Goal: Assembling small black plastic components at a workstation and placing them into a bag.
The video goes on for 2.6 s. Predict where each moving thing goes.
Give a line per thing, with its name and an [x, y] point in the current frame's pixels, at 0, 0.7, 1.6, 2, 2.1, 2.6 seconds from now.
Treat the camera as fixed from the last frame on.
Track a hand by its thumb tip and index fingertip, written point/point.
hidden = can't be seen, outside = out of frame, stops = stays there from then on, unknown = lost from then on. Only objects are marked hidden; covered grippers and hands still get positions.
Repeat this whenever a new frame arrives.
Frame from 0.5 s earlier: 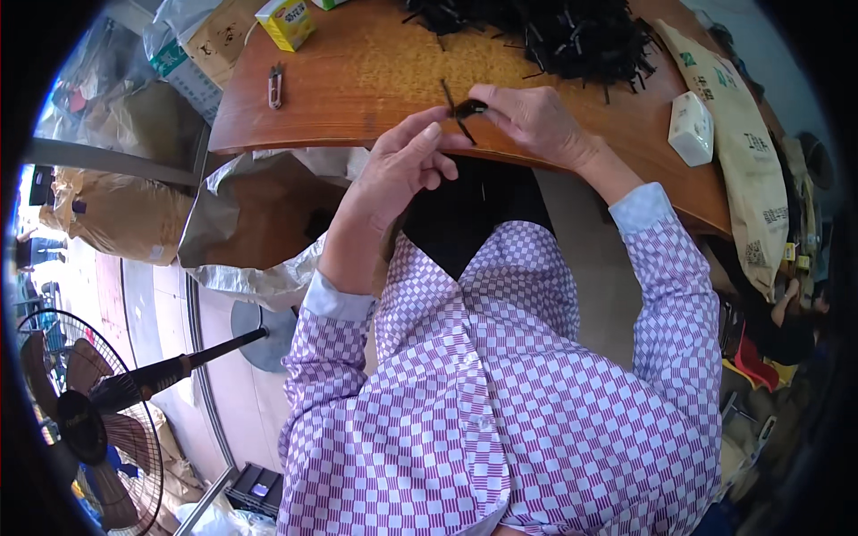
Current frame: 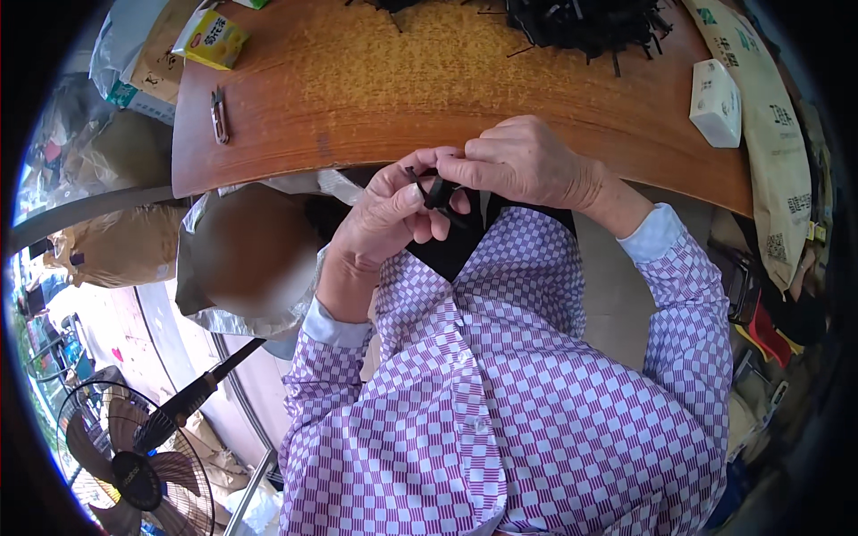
small black folded component: [440, 192] [431, 148] [433, 139] [420, 125] [426, 126] [478, 158]
thin black twist tie: [432, 202] hidden hidden [458, 141] [466, 144] [519, 143]
left hand: [417, 189]/[453, 154] [445, 167]/[428, 132] [438, 156]/[429, 123] [412, 123]/[410, 95] [409, 120]/[416, 92] [464, 155]/[482, 117]
right hand: [470, 176]/[441, 164] [456, 160]/[447, 159] [449, 150]/[448, 149] [474, 136]/[454, 125] [483, 138]/[463, 127] [490, 149]/[463, 130]

